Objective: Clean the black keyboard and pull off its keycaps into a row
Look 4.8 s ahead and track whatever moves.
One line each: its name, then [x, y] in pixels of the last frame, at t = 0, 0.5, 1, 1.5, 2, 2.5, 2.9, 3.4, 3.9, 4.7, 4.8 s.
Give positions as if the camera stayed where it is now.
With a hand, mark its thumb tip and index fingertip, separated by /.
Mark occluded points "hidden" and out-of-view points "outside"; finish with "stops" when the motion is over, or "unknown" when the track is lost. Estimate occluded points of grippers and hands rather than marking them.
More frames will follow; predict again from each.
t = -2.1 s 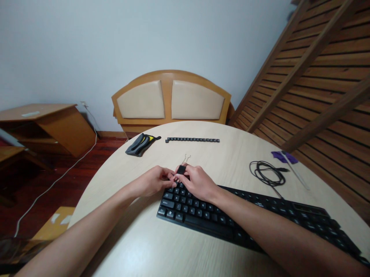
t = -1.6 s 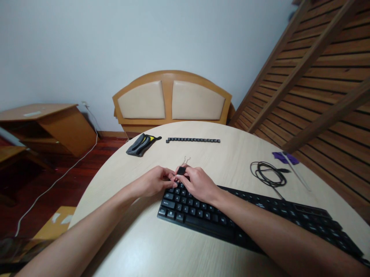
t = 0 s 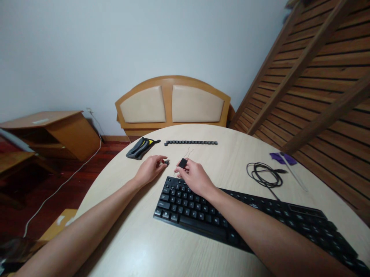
black keycap: [167, 162] [169, 147] [168, 145] [167, 145] hidden hidden hidden [168, 145] stops
left hand: [167, 164]/[168, 160] [170, 149]/[171, 148] [170, 145]/[170, 143] [169, 145]/[170, 144] [168, 145]/[169, 143] [167, 145]/[169, 143] [175, 151]/[176, 149] [169, 186]/[172, 182] [172, 177]/[175, 176] [178, 186]/[177, 180] [178, 185]/[176, 180]
right hand: [177, 168]/[176, 167] [177, 168]/[176, 168] [177, 169]/[176, 169] [177, 169]/[176, 169] [177, 169]/[176, 169] [177, 169]/[176, 169] [176, 171]/[175, 172] [176, 177]/[175, 173] [179, 173]/[177, 170] [180, 170]/[180, 164] [180, 170]/[180, 165]

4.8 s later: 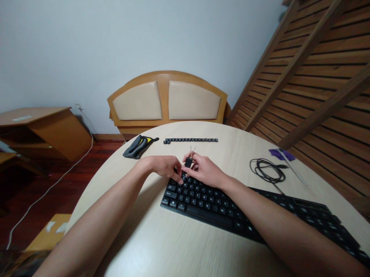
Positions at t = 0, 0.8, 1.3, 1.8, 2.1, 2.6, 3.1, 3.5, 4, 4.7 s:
black wire keycap puller: [188, 162] [187, 165] [187, 164] [188, 164] [187, 162] [191, 157] [195, 154] [194, 155] stops
black keycap: hidden hidden hidden hidden hidden hidden [179, 156] [179, 156] [177, 154] [172, 143]
left hand: [182, 185]/[179, 179] [183, 184]/[178, 179] [184, 182]/[180, 178] [185, 182]/[179, 179] [185, 182]/[178, 180] [183, 181]/[179, 180] [180, 159]/[178, 157] [179, 157]/[177, 157] [178, 155]/[177, 154] [173, 144]/[174, 142]
right hand: [184, 169]/[183, 163] [183, 172]/[182, 165] [182, 171]/[182, 171] [182, 171]/[181, 172] [182, 169]/[182, 170] [184, 162]/[185, 163] [187, 158]/[188, 159] [187, 159]/[187, 159] stops

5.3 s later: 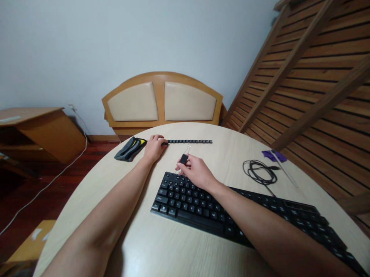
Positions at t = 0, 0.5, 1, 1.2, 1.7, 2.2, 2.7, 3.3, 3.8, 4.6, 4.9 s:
black wire keycap puller: [184, 158] [184, 159] [184, 159] [184, 159] [184, 159] [184, 161] [183, 164] [182, 166] [183, 168] [186, 172] [186, 171]
left hand: [166, 145]/[168, 143] [165, 145]/[167, 142] [165, 145]/[166, 143] [165, 145]/[167, 142] [170, 161]/[173, 160] [178, 183]/[180, 175] [180, 185]/[178, 179] stops
right hand: [178, 164]/[178, 164] [178, 164]/[178, 165] [178, 164]/[178, 165] [178, 164]/[178, 165] [178, 164]/[178, 164] [178, 168]/[178, 167] [178, 171]/[179, 169] [179, 173]/[179, 172] [178, 176]/[179, 176] stops

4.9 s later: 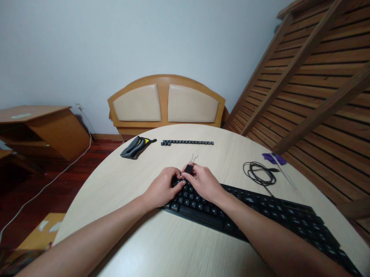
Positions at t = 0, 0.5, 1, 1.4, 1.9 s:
black wire keycap puller: [188, 169] [192, 164] [195, 163] stops
black keycap: hidden hidden [184, 176] [176, 168] [170, 166]
left hand: [183, 182]/[182, 179] [184, 182]/[180, 181] [184, 181]/[182, 180] [177, 170]/[173, 171] [170, 166]/[171, 166]
right hand: [183, 173]/[180, 175] [184, 169]/[184, 170] [186, 167]/[186, 167] stops

